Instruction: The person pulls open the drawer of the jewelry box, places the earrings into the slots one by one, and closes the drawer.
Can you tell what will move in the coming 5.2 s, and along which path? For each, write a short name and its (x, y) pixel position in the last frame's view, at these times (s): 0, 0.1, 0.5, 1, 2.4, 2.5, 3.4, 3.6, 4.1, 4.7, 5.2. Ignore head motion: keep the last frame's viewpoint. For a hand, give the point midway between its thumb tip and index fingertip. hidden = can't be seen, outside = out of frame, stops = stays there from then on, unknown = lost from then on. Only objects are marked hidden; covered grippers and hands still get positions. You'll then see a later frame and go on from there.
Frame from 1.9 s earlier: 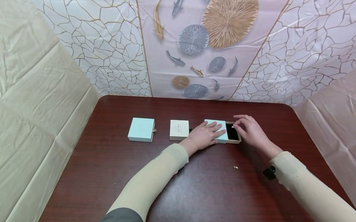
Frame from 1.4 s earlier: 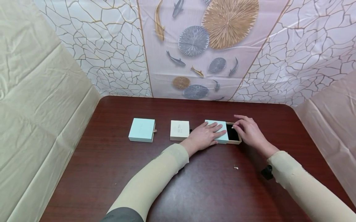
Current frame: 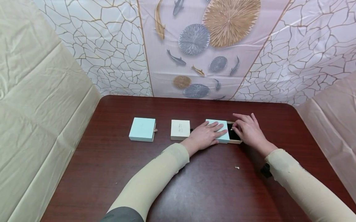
small pale stud earring: (237, 168) (237, 168) (237, 168) (237, 168) (237, 168) (237, 168) (235, 165) (235, 165) (235, 162) (238, 156) (241, 147)
right hand: (237, 128) (237, 128) (236, 128) (239, 127) (239, 155) (238, 157) (238, 164) (238, 164) (239, 161) (243, 156) (245, 147)

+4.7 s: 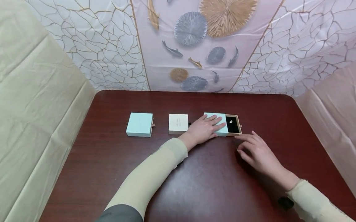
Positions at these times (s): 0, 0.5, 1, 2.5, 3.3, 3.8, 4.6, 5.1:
small pale stud earring: (237, 150) (240, 141) (239, 131) (232, 126) stops
right hand: (242, 150) (244, 141) (242, 132) (237, 124) stops

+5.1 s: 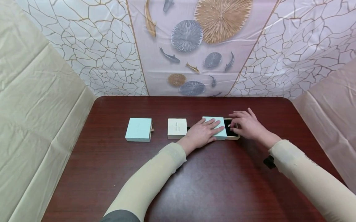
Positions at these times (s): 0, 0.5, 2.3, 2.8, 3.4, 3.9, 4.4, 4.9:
right hand: (234, 129) (237, 128) (242, 126) (241, 129) (239, 129) (235, 129) (234, 129) (233, 129)

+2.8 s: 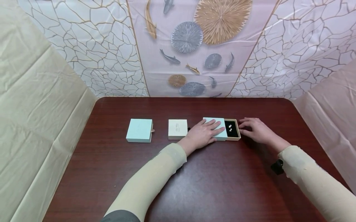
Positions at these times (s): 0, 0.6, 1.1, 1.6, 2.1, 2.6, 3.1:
right hand: (242, 130) (240, 130) (236, 130) (235, 129) (233, 129) stops

